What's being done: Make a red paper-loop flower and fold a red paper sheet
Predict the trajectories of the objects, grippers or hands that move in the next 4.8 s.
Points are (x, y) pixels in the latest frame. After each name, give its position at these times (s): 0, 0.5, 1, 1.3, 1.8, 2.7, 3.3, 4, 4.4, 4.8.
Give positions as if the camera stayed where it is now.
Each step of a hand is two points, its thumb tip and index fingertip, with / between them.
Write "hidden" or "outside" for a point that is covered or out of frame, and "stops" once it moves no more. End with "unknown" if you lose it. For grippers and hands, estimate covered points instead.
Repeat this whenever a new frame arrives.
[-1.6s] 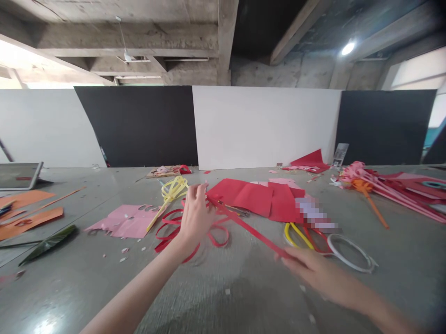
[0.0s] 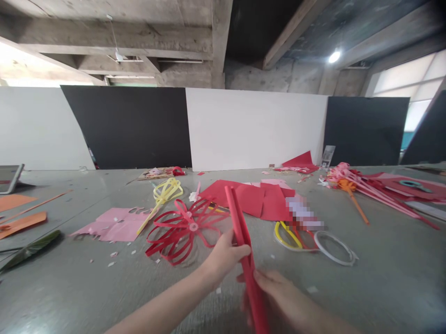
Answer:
red paper sheet: (247, 262) (258, 266) (245, 292) (234, 287) (232, 290) (237, 278) (237, 267) (239, 270) stops
left hand: (250, 248)/(250, 243) (241, 246)/(228, 219) (233, 307)/(236, 297) (235, 319)/(243, 309) (227, 326)/(241, 322) (230, 323)/(239, 327) (228, 315)/(237, 322) (228, 329)/(241, 333) outside (225, 332)/outside
right hand: (254, 263)/(239, 281) (258, 263)/(257, 278) (263, 274)/(257, 283) (262, 264)/(260, 270) (259, 257)/(258, 260) (251, 289)/(243, 275) (267, 317)/(254, 313) (268, 326)/(258, 329) outside/(261, 333) (271, 332)/outside

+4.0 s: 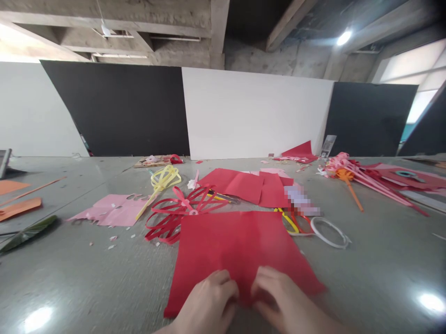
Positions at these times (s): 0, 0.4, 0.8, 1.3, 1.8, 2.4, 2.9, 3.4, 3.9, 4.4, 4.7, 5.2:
left hand: (225, 304)/(238, 307) (227, 309)/(240, 317) (223, 307)/(238, 319) (221, 306)/(227, 321) (228, 312)/(233, 316) (225, 310)/(228, 313) (226, 310)/(229, 309) (218, 302)/(227, 310) (218, 305)/(228, 300) (220, 307)/(229, 298) (210, 313)/(223, 306) (211, 298)/(221, 300)
right hand: (263, 301)/(254, 304) (267, 310)/(257, 308) (266, 306)/(257, 310) (264, 295)/(259, 308) (270, 304)/(269, 313) (266, 295)/(264, 303) (266, 295)/(266, 304) (264, 286)/(265, 301) (267, 285)/(263, 293) (269, 287)/(266, 294) (266, 279)/(265, 294) (266, 276)/(266, 288)

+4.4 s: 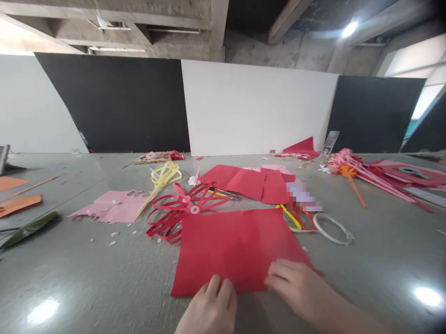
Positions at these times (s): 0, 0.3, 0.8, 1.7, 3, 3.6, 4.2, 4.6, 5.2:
red paper sheet: (238, 246) (238, 246) (238, 244) (236, 244) (236, 242) (235, 240) stops
left hand: (222, 303)/(231, 293) (213, 308)/(225, 301) (213, 293)/(223, 296) (206, 305)/(218, 295) unknown
right hand: (271, 282)/(268, 290) (268, 275)/(267, 290) (268, 272)/(268, 284) (272, 272)/(272, 286) (273, 272)/(268, 277) (271, 265)/(267, 275) (268, 259)/(266, 271) (270, 263)/(262, 266) (267, 259)/(261, 267)

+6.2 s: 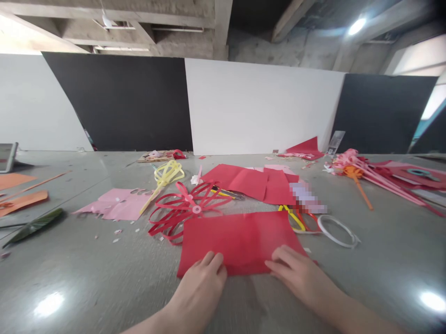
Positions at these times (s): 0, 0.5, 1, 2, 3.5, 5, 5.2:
red paper sheet: (240, 242) (240, 242) (240, 241) (240, 239) (240, 238) (247, 247) (247, 249)
left hand: (212, 281)/(218, 283) (207, 285)/(221, 274) (214, 275)/(219, 286) (211, 276)/(220, 276) (221, 258)/(223, 271) (215, 275)/(224, 273) (210, 278)/(221, 277)
right hand: (275, 266)/(267, 268) (275, 267)/(268, 270) (271, 263)/(268, 272) (273, 262)/(267, 266) (270, 257)/(263, 262) (278, 279)/(272, 285) (275, 279)/(273, 286)

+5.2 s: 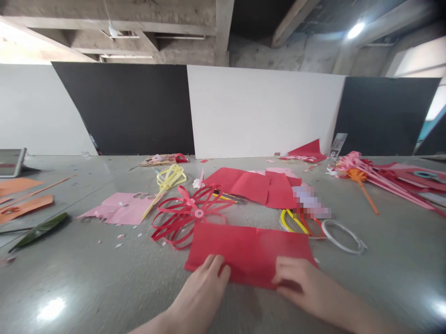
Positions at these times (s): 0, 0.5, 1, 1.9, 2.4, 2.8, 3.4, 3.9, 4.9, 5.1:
left hand: (213, 285)/(224, 283) (212, 287)/(225, 277) (215, 288)/(229, 272) (216, 285)/(223, 284) (218, 286)/(224, 282) (217, 285)/(222, 290) (220, 283)/(225, 282) (223, 271)/(231, 275) (224, 278)/(227, 277) (223, 276)/(225, 280)
right hand: (279, 287)/(277, 294) (279, 290)/(277, 292) (278, 285)/(280, 289) (276, 278)/(276, 286) (277, 277)/(277, 285) (278, 278)/(268, 280) (275, 276)/(269, 280) (274, 272)/(265, 275) (276, 274)/(272, 281) (275, 273)/(273, 282)

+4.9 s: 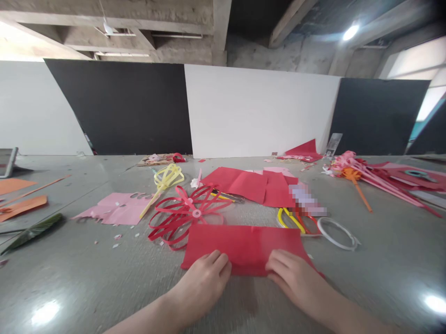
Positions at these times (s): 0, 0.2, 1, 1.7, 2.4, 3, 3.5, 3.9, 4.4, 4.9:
left hand: (222, 276)/(225, 275) (221, 274)/(223, 279) (222, 274)/(228, 274) (223, 271)/(229, 271) (224, 266)/(229, 275) (222, 270)/(225, 277) (215, 267)/(223, 280) (214, 269)/(224, 279) (214, 277)/(224, 275) (220, 265)/(228, 275)
right hand: (273, 271)/(269, 278) (272, 271)/(270, 279) (271, 272)/(264, 273) (270, 265)/(263, 270) (270, 264)/(265, 269) (271, 269)/(264, 272) (271, 265)/(268, 274) (271, 263)/(263, 267) (273, 264)/(265, 268) (272, 267)/(266, 271)

